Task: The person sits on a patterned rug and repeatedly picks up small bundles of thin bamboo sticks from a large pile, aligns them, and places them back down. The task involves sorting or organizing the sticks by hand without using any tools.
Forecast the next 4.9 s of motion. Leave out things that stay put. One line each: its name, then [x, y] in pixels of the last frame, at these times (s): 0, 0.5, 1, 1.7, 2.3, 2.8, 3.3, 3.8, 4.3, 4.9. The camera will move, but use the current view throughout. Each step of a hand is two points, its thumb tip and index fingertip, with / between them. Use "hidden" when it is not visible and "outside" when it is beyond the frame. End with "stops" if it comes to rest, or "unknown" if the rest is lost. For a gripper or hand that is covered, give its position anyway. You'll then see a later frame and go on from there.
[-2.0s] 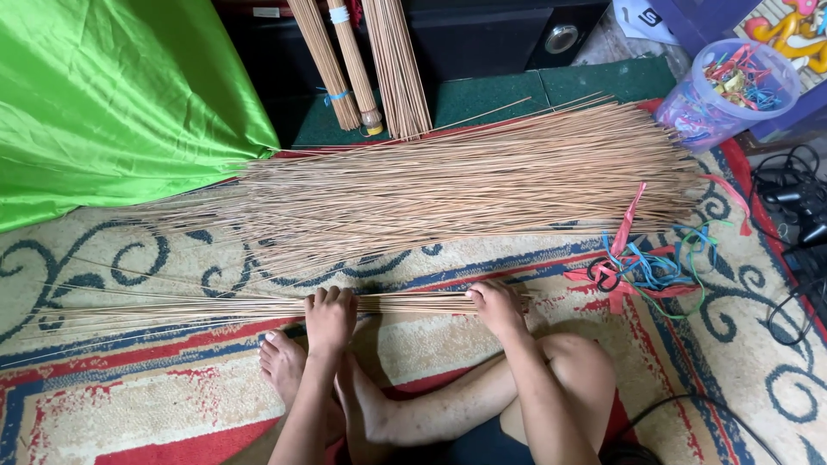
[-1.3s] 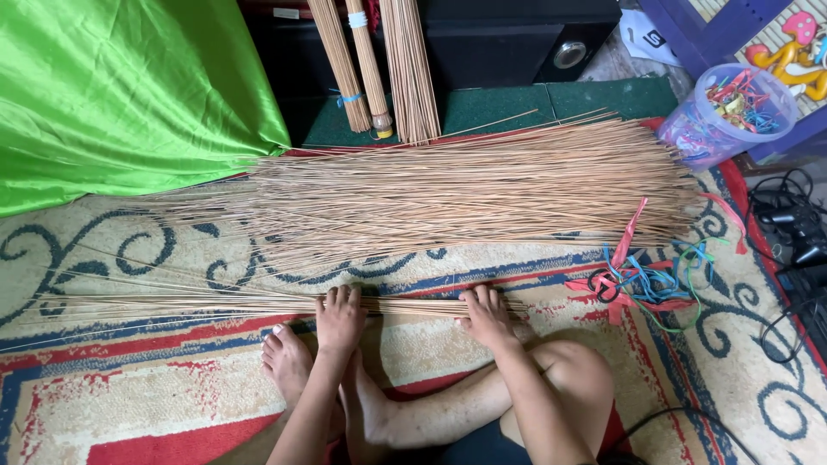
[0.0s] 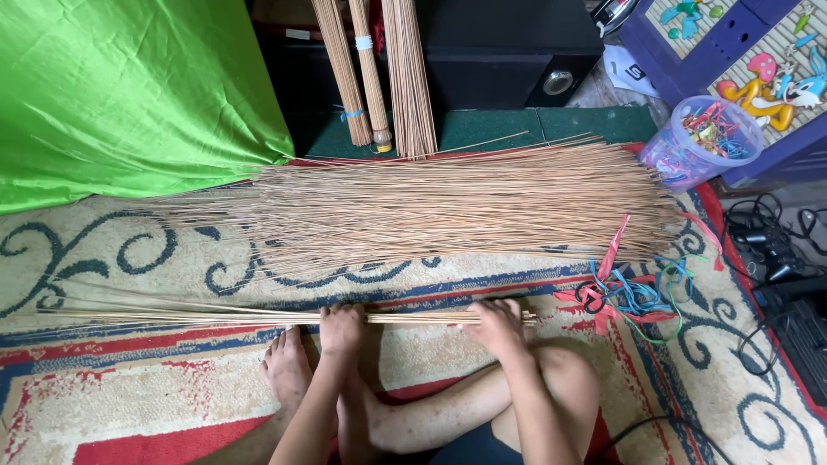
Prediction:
small bundle of thin bamboo sticks: [291, 316] [281, 318] [281, 320] [283, 322] [279, 322] [278, 322] [276, 320] [266, 292] [275, 298] [273, 299]
left hand: [357, 319]/[358, 320] [366, 318]/[357, 318] [365, 310]/[355, 315] [364, 310]/[352, 316] [360, 312]/[352, 315] [362, 311]/[353, 316] [361, 311]/[351, 310] [343, 284]/[329, 293] stops
right hand: [466, 330]/[470, 314] [548, 283]/[518, 277] [530, 286]/[524, 277] [534, 283]/[523, 272] [519, 291]/[505, 292] [521, 287]/[502, 289] [541, 281]/[530, 288] [519, 282]/[497, 279] [554, 280]/[520, 277] [528, 280]/[519, 273]

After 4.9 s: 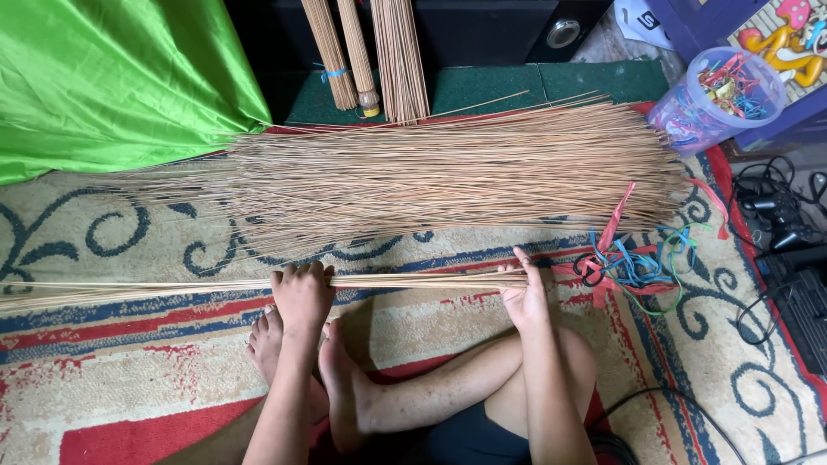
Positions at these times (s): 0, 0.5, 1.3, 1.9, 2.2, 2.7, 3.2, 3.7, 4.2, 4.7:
left hand: [331, 270]/[319, 280] [312, 269]/[303, 275] [314, 277]/[308, 272] [325, 276]/[308, 277] [327, 293]/[320, 297] [342, 278]/[325, 280] [359, 286]/[335, 283] [356, 282]/[325, 283] [357, 282]/[326, 282] [378, 284]/[343, 284]
right hand: [525, 258]/[516, 250] [484, 276]/[473, 266] [488, 280]/[490, 278] [483, 298]/[487, 301] [484, 276]/[492, 292] [468, 300]/[481, 299] [460, 296]/[473, 290] [463, 287]/[479, 292] [480, 273]/[483, 281] [457, 278]/[456, 286]

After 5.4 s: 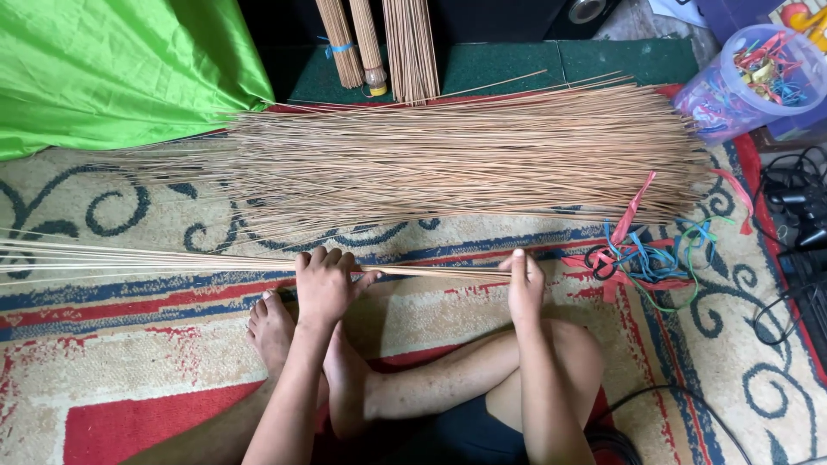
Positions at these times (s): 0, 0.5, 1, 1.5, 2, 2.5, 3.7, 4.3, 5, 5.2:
small bundle of thin bamboo sticks: [248, 264] [254, 265] [258, 264] [271, 270] stops
single thin bamboo stick: hidden hidden hidden hidden hidden hidden hidden [355, 256] [335, 238] [328, 243]
left hand: [379, 273]/[349, 272] [358, 267]/[323, 274] [365, 272]/[331, 276] [375, 273]/[346, 272] [378, 279]/[349, 272] [380, 282]/[356, 263] [302, 224]/[294, 235] [364, 260]/[351, 260] [338, 242]/[329, 242] [318, 249]/[308, 251]
right hand: [519, 249]/[502, 269] [538, 245]/[525, 244] [506, 253]/[499, 258] [460, 275]/[471, 275] [459, 287]/[462, 278] [459, 287]/[461, 275] [463, 267]/[466, 237] [469, 258]/[461, 249] [487, 259]/[492, 255] [485, 260]/[491, 258]

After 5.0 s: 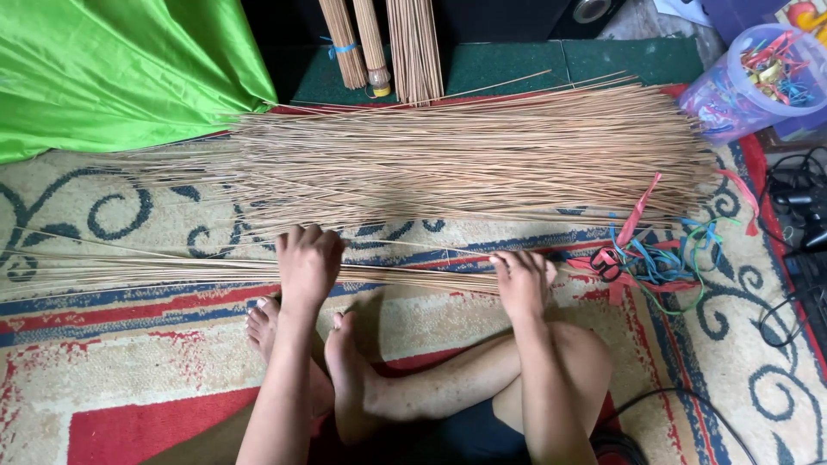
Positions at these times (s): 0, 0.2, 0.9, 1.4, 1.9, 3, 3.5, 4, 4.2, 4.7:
single thin bamboo stick: [339, 240] [331, 246] [311, 264] [312, 266] [310, 266] [317, 264] [306, 265] [304, 266] [306, 264] [337, 263]
left hand: [342, 245]/[333, 245] [322, 252]/[311, 254] [367, 270]/[358, 273] [366, 271]/[357, 274] [362, 272]/[354, 275] [365, 272]/[357, 272] [334, 269]/[330, 271] [341, 269]/[337, 272] [339, 268]/[335, 270] [350, 269]/[346, 271]
right hand: [491, 261]/[496, 257] [489, 262]/[495, 261] [470, 276]/[472, 274] [465, 282]/[468, 280] [467, 281]/[466, 278] [476, 275]/[477, 271] [484, 271]/[490, 270] [479, 275]/[480, 272] [476, 276]/[478, 273] [477, 274]/[471, 271]

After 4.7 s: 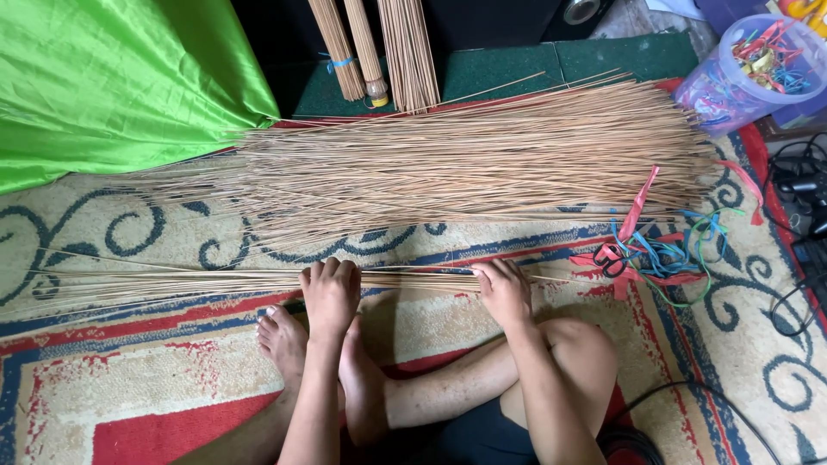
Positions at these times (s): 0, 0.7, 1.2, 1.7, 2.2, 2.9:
single thin bamboo stick: [342, 267] [415, 266] [425, 270] [522, 281] [505, 279] [513, 282]
left hand: [355, 272]/[351, 274] [356, 272]/[350, 273] [369, 272]/[365, 276] [364, 274]/[362, 279] [374, 280]/[369, 281] [365, 278]/[362, 280]
right hand: [479, 273]/[473, 270] [483, 270]/[480, 268] [467, 273]/[467, 272] [472, 273]/[472, 274] [460, 279]/[460, 278] [456, 278]/[457, 279]

